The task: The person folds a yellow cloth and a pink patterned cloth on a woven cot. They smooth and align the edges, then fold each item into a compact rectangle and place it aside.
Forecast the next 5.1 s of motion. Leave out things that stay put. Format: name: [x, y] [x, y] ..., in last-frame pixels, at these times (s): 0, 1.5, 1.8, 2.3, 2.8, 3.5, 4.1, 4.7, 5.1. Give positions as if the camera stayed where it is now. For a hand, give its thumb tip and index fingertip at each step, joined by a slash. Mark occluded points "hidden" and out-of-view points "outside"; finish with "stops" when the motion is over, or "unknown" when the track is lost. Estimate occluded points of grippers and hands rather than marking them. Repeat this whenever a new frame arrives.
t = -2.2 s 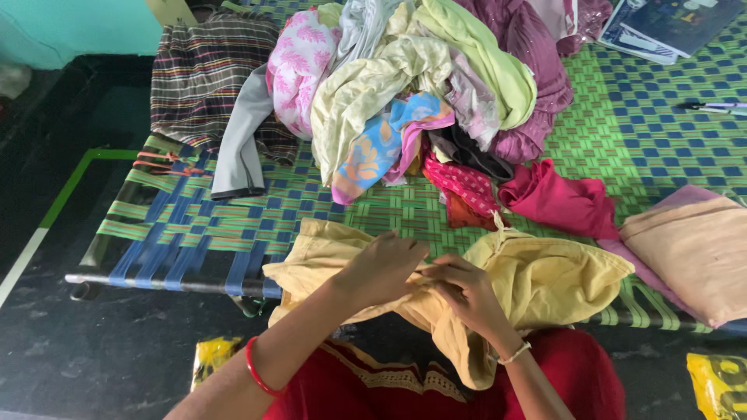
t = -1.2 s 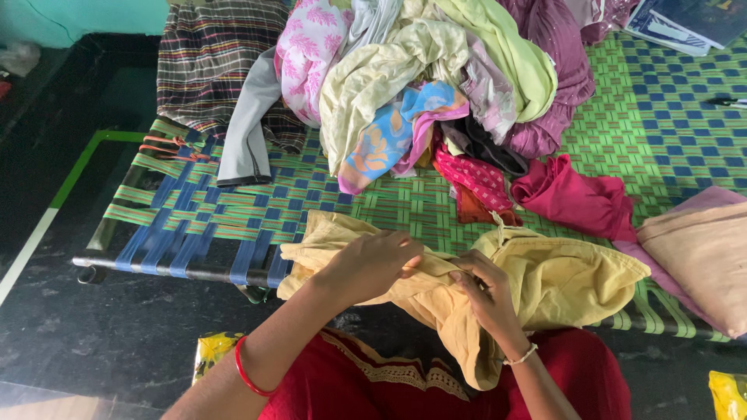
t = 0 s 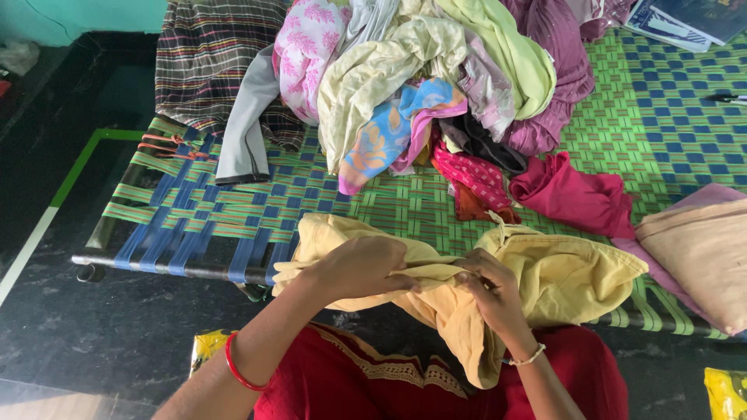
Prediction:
yellow cloth: [453, 297] [396, 181] [371, 204] [381, 189] [386, 216] [402, 240] [389, 231] [395, 242] [400, 243]
left hand: [417, 290]/[388, 272] [261, 132]/[244, 140] [273, 159]/[261, 159] [278, 166]/[266, 163] [252, 191]/[248, 196] [425, 207]/[410, 187] [481, 210]/[482, 173] [488, 298]/[482, 291] [537, 230]/[543, 204]
right hand: [460, 276]/[455, 268] [525, 220]/[526, 221] [465, 268]/[464, 260] [441, 258]/[450, 235] [522, 228]/[515, 221] [519, 276]/[544, 282] [514, 255]/[548, 240] [566, 273]/[570, 279] [576, 259]/[584, 251]

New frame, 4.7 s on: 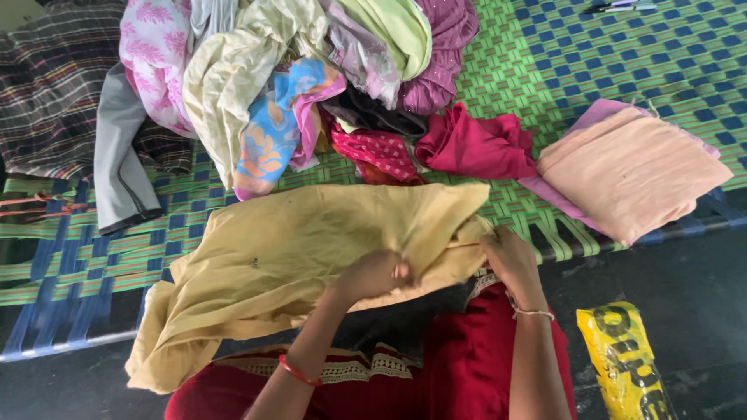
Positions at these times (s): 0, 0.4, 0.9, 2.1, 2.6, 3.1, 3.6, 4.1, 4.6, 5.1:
yellow cloth: [306, 251] [302, 257] [306, 255] [321, 254] [328, 254] [337, 253] [356, 243] [361, 244] [255, 226] [352, 266]
left hand: [413, 282]/[408, 275] [439, 204]/[439, 174] [439, 221]/[430, 170] [398, 272]/[427, 243] [371, 331]/[356, 302] [269, 327]/[269, 306] [310, 300]/[310, 287] [224, 336]/[213, 315] [54, 231]/[12, 240] [165, 369]/[155, 362]
right hand: [485, 234]/[492, 237] [485, 223]/[493, 210] [442, 252]/[450, 201] [523, 207]/[517, 191] [528, 197]/[529, 185] [544, 192]/[545, 180] [361, 286]/[345, 251] [460, 231]/[451, 207] [448, 207]/[444, 189] [437, 315]/[448, 299]

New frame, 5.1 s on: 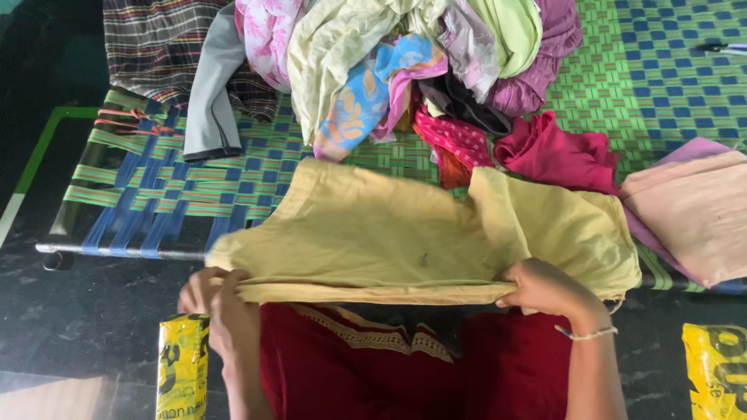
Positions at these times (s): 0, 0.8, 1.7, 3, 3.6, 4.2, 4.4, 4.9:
yellow cloth: [432, 239] [418, 218] [424, 224] [435, 234] [440, 235] [436, 243] [439, 241] [427, 247]
left hand: [248, 290]/[244, 281] [229, 198]/[164, 182] [240, 212]/[229, 214] [228, 222]/[198, 217] [367, 220]/[359, 210] [305, 204]/[284, 197] [326, 196]/[296, 203] [248, 213]/[244, 221]
right hand: [500, 304]/[512, 293] [482, 213]/[490, 204] [492, 220]/[496, 209] [476, 281]/[495, 283] [445, 303]/[424, 293] [442, 322]/[421, 319] [441, 324]/[419, 321] [449, 327]/[431, 320]

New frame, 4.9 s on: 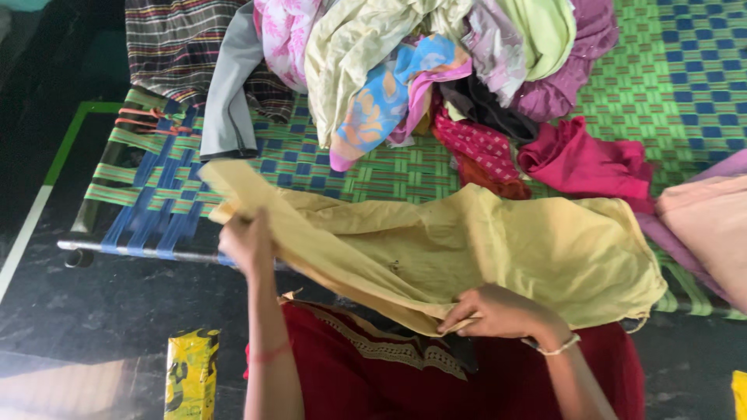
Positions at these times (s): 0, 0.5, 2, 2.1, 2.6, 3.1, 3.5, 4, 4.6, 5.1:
yellow cloth: [444, 251] [422, 279] [395, 250] [395, 247] [402, 257] [397, 282] [391, 278] [402, 252] [419, 244] [418, 245]
left hand: [260, 210]/[256, 218] [193, 295]/[172, 302] [169, 326]/[139, 329] [174, 323]/[142, 328] [165, 319]/[165, 317] [120, 329]/[117, 335] [108, 331]/[93, 338] [160, 235]/[126, 251] [292, 225]/[290, 214] [293, 219]/[289, 216]
right hand: [464, 338]/[445, 329] [401, 267]/[393, 255] [317, 173]/[317, 152] [314, 190]/[316, 169] [599, 252]/[681, 242] [652, 276]/[699, 266] [608, 302]/[646, 265] [664, 228]/[681, 214] [605, 251]/[600, 213] [657, 217]/[659, 213]

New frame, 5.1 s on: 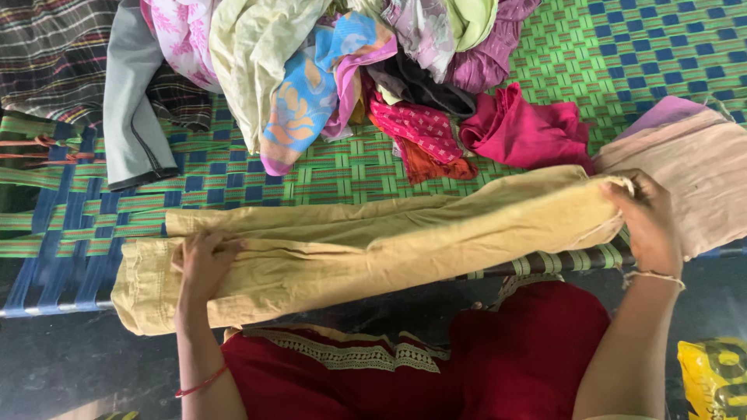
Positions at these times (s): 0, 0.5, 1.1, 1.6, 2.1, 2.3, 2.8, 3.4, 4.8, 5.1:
yellow cloth: [373, 251] [373, 242] [375, 237] [377, 236] [391, 241] [389, 246] [388, 250] [383, 245] [379, 241] [380, 239]
left hand: [236, 242]/[233, 238] [214, 228]/[188, 216] [380, 267]/[396, 243] [398, 287]/[395, 252] [366, 251]/[349, 216] [307, 238]/[278, 210] [157, 276]/[128, 280] [128, 258]/[122, 262] [336, 268]/[298, 223] [336, 267]/[302, 223]
right hand: [604, 190]/[606, 184] [596, 183]/[606, 176] [597, 215]/[601, 202] [598, 180]/[598, 172] [444, 245]/[452, 212] [477, 212]/[498, 183] [375, 217]/[376, 196] [373, 216]/[378, 200] [377, 245]/[390, 212] [482, 225]/[494, 193]

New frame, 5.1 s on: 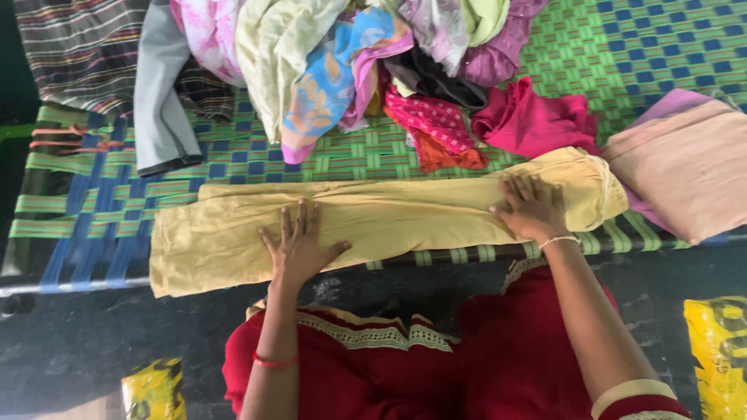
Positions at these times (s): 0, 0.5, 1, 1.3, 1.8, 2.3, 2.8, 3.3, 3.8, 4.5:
yellow cloth: [391, 219] [387, 213] [392, 212] [385, 215] [384, 218] [424, 216] [377, 215] [350, 223] stops
left hand: [350, 245]/[316, 204] [425, 253]/[412, 211] [404, 236]/[418, 210] [406, 245]/[415, 209] [411, 244]/[417, 205] [465, 253]/[466, 216] [308, 179]/[352, 180] [356, 205]/[292, 176] [317, 200]/[301, 192] [323, 188]/[313, 176]
right hand: [489, 206]/[502, 175] [416, 250]/[415, 212] [493, 201]/[511, 172] [550, 207]/[571, 223] [547, 209]/[557, 214] [632, 177]/[661, 164] [410, 225]/[403, 216] [387, 254]/[384, 209] [387, 260]/[380, 221] [428, 184]/[430, 173]

